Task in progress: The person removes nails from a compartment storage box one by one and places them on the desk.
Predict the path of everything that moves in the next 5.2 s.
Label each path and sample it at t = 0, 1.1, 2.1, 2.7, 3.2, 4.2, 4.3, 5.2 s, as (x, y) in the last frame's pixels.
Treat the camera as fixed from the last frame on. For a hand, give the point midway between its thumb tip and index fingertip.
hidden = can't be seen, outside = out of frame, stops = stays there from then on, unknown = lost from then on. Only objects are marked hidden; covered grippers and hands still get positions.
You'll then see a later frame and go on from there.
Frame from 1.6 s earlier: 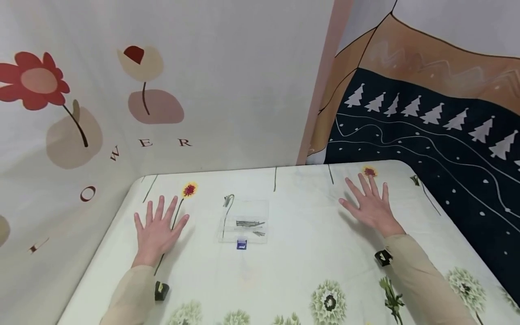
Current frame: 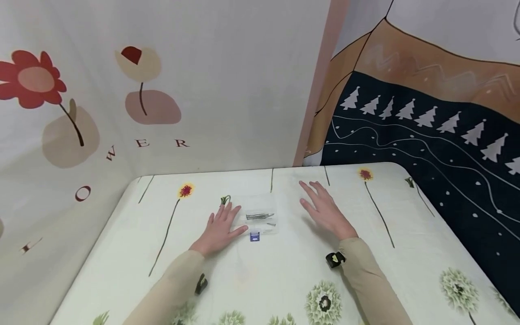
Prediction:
clear plastic compartment box with blue latch: (255, 217) (266, 214) stops
left hand: (235, 217) (247, 214) (247, 214) unknown
right hand: (293, 192) (266, 211) (262, 215) (262, 217) (264, 217) (261, 203) (261, 202) (269, 200)

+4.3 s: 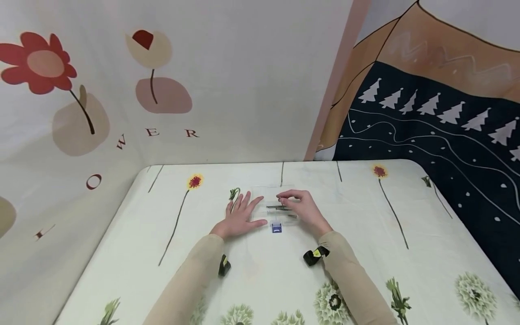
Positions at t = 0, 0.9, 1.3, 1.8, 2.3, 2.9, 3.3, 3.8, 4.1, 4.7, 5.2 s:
thin metal nail: (281, 201) (292, 197) (299, 194) (309, 190) (318, 192) (325, 193) (329, 193) stops
right hand: (272, 197) (281, 195) (288, 193) (300, 189) (309, 191) (317, 192) (319, 191) (319, 188) (318, 188) (311, 190) (300, 193)

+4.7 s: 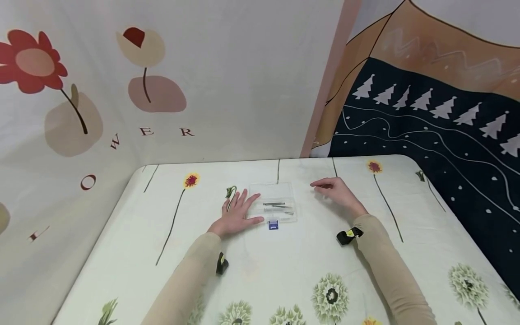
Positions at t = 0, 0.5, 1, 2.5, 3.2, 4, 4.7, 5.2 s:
thin metal nail: hidden hidden hidden hidden hidden (290, 201) (298, 198) (302, 198)
right hand: (307, 187) (296, 190) (287, 194) (272, 211) (273, 210) (277, 202) (283, 201) (293, 199)

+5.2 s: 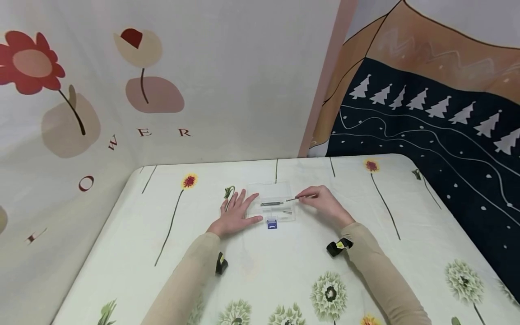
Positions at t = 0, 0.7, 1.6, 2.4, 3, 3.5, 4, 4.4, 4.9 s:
thin metal nail: (300, 198) (315, 197) (338, 197) (339, 193) (334, 195) stops
right hand: (291, 198) (308, 198) (332, 197) (335, 194) (332, 194) (326, 192) (313, 192) (305, 191) (296, 194)

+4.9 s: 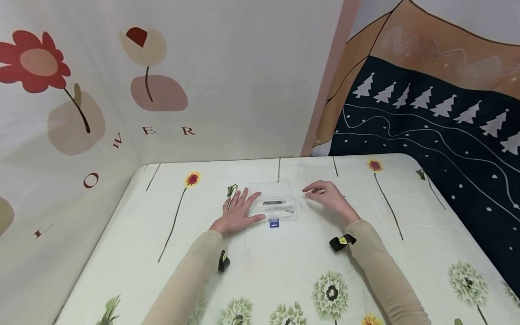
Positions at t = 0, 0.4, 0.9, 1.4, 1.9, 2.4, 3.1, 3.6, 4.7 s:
thin metal nail: hidden hidden hidden hidden hidden hidden (287, 200) (296, 192) (310, 189)
right hand: (298, 193) (290, 196) (283, 198) (275, 205) (274, 208) (274, 209) (274, 204) (282, 193) (295, 190)

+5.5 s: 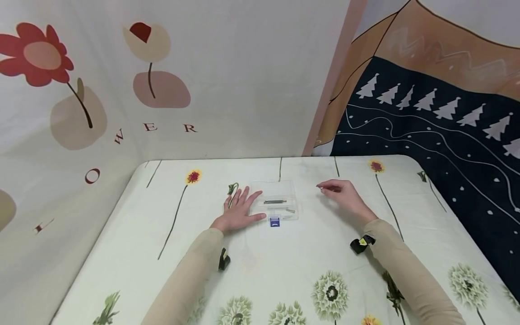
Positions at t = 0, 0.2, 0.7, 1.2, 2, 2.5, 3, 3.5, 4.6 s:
thin metal nail: (327, 187) (331, 187) (337, 186) (341, 188) (329, 192) stops
right hand: (313, 188) (318, 187) (326, 187) (329, 188) (325, 191) (328, 185) (321, 182) (306, 185) (276, 199)

